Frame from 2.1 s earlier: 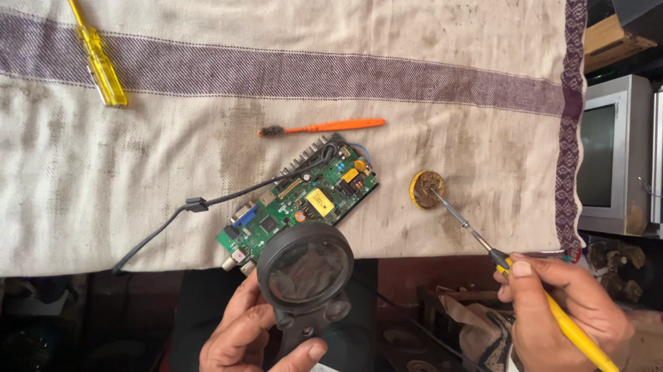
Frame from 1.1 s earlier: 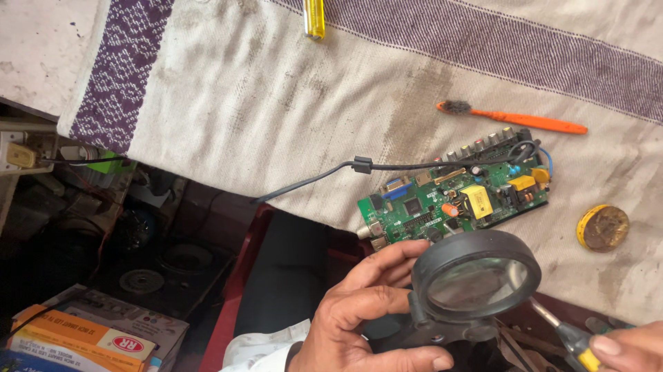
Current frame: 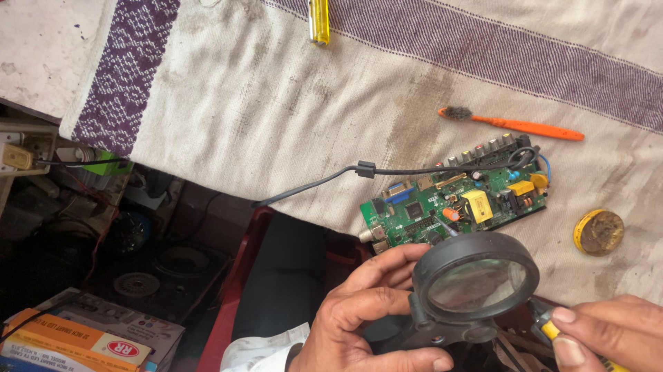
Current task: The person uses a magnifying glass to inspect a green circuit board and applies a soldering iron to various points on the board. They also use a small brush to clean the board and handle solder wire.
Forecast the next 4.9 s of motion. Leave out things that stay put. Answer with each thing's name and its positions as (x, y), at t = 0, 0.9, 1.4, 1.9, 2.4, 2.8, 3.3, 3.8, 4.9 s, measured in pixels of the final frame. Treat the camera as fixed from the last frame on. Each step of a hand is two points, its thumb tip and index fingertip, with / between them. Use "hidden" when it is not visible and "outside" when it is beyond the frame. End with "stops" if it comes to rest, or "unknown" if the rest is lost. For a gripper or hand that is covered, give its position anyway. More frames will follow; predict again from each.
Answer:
yellow-handled soldering iron: (547, 323) (555, 319) (557, 320) (555, 321) (561, 323) (560, 323) (557, 322) (561, 324) (660, 227)
right hand: (559, 330)/(560, 312) (573, 335)/(570, 310) (577, 337)/(572, 312) (574, 341)/(571, 313) (585, 341)/(578, 314) (581, 343)/(574, 316) (579, 342)/(576, 316) (586, 322)/(581, 320) (598, 252)/(622, 238)

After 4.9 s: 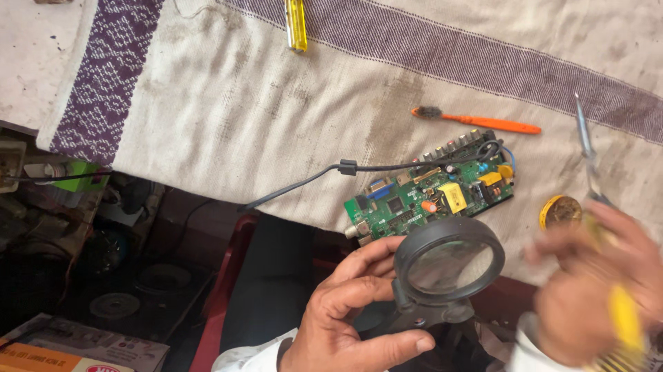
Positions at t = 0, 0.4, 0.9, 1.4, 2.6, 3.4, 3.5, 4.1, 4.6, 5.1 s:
black magnifying glass: (443, 276) (438, 279) (431, 296) (423, 315) (399, 313) (399, 314) (406, 313) outside outside outside
yellow-handled soldering iron: (601, 212) (539, 180) (614, 244) (608, 275) (611, 273) (603, 258) (594, 248) outside outside outside
green circuit board: (432, 193) (421, 193) (427, 207) (419, 223) (405, 225) (403, 223) (408, 222) (547, 327) outside outside
left hand: (419, 350)/(418, 297) (416, 351)/(416, 298) (403, 365)/(399, 309) outside/(393, 326) outside/(371, 332) outside/(367, 337) outside/(374, 333) outside outside outside
right hand: (552, 238)/(571, 224) (459, 189)/(513, 177) (530, 215)/(577, 213) (537, 236)/(585, 236) (535, 245)/(576, 253) (532, 229)/(567, 238) (532, 231)/(571, 236) outside outside outside

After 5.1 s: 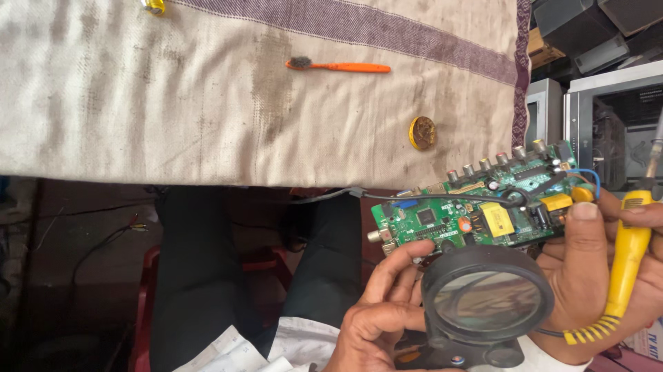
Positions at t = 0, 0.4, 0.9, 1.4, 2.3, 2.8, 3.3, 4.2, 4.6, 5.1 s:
black magnifying glass: (483, 310) (483, 310) (489, 316) (492, 321) (491, 321) (492, 320) (495, 321) (492, 321) (486, 316) (410, 260)
yellow-handled soldering iron: (640, 195) (637, 200) (631, 196) (624, 194) (625, 191) (626, 191) (628, 190) (619, 187) (608, 179) (490, 150)
green circuit board: (477, 209) (479, 212) (478, 210) (476, 209) (475, 207) (476, 207) (478, 206) (473, 205) (466, 200) (388, 171)
left hand: (412, 370)/(439, 329) (440, 369)/(440, 331) outside/(443, 332) outside/(441, 332) outside/(441, 334) outside/(445, 335) outside/(442, 335) outside/(442, 335) outside/(432, 330) (403, 335)/(390, 289)
right hand: (584, 222)/(614, 219) (587, 221)/(617, 220) (579, 218)/(613, 219) (577, 208)/(608, 213) (575, 212)/(608, 214) (576, 209)/(614, 211) (577, 205)/(617, 210) (566, 212)/(602, 214) (560, 191)/(594, 199) (462, 165)/(485, 171)

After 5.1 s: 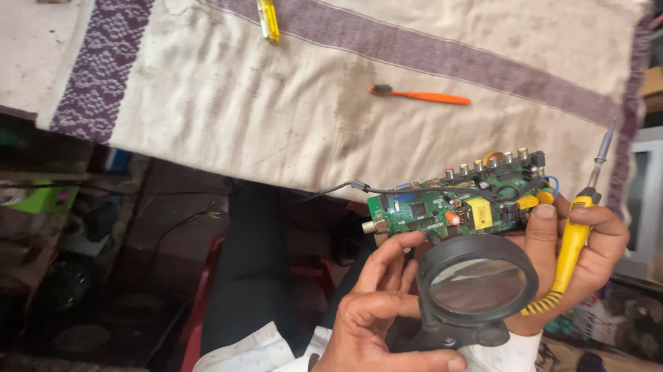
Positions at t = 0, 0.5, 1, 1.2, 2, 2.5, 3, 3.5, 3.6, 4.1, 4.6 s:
black magnifying glass: (471, 296) (439, 256) stops
yellow-handled soldering iron: (585, 198) (531, 183) (547, 224) (529, 259) (497, 321) (474, 318) (468, 313) (465, 311) stops
green circuit board: (461, 204) (417, 194) (415, 196) (411, 194) stops
left hand: (452, 369)/(445, 320) (429, 321)/(417, 290) (436, 313)/(418, 289) (431, 317)/(415, 290) stops
right hand: (548, 210)/(575, 220) (491, 194)/(508, 200) (519, 212)/(531, 212) (539, 251)/(536, 237) (498, 311)/(500, 317) (486, 307)/(492, 320) (479, 305)/(485, 319) (480, 304)/(482, 315) (480, 307)/(479, 312) (486, 323)/(474, 303) (478, 305)/(477, 315)

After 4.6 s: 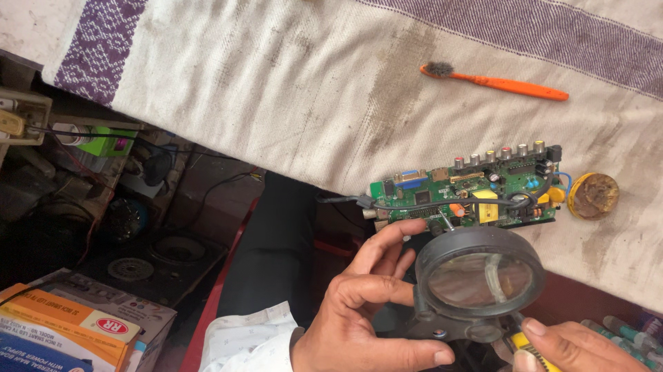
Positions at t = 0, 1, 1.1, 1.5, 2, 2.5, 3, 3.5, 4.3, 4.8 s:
black magnifying glass: (472, 288) (474, 291) (474, 291) (474, 291) (471, 290) (411, 261) (432, 260) (638, 289) outside outside
yellow-handled soldering iron: (517, 334) (517, 335) (517, 335) (521, 336) (521, 337) outside outside outside outside outside
green circuit board: (465, 194) (466, 195) (466, 195) (466, 195) (464, 195) (441, 177) stops
left hand: (440, 365)/(430, 318) (442, 367)/(433, 320) (441, 366)/(433, 320) (441, 366)/(433, 319) (439, 363)/(431, 317) (412, 332)/(398, 280) (425, 325)/(430, 279) (605, 346)/(604, 304) (656, 347)/(640, 310) outside/(627, 344)
right hand: (538, 334)/(535, 344) (537, 331)/(536, 363) (538, 331)/(535, 356) (550, 351)/(536, 340) (544, 331)/(541, 356) outside outside outside outside outside

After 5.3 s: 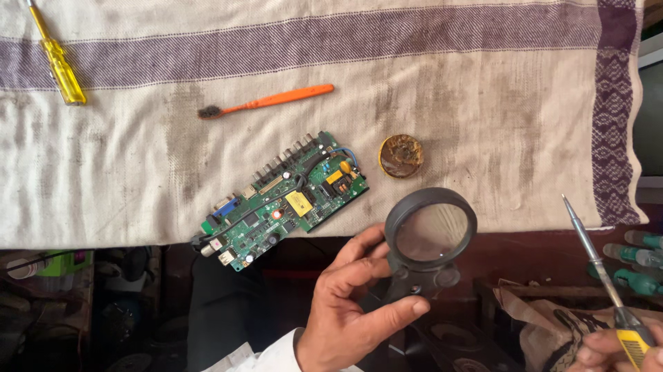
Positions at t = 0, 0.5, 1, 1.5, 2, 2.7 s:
black magnifying glass: (426, 248) (433, 254) (458, 247) (487, 239) (486, 239) (411, 301)
yellow-handled soldering iron: (629, 327) (616, 327) (616, 328) (619, 331) (605, 323) (578, 298)
left hand: (421, 313)/(409, 280) (425, 319)/(420, 279) (445, 310)/(431, 283) (469, 302)/(454, 275) (469, 301)/(451, 274) (387, 360)/(389, 324)
right hand: (608, 323)/(573, 330) (605, 325)/(573, 331) (615, 333)/(583, 338) (609, 339)/(587, 345) (634, 330)/(585, 342) (593, 302)/(555, 310)

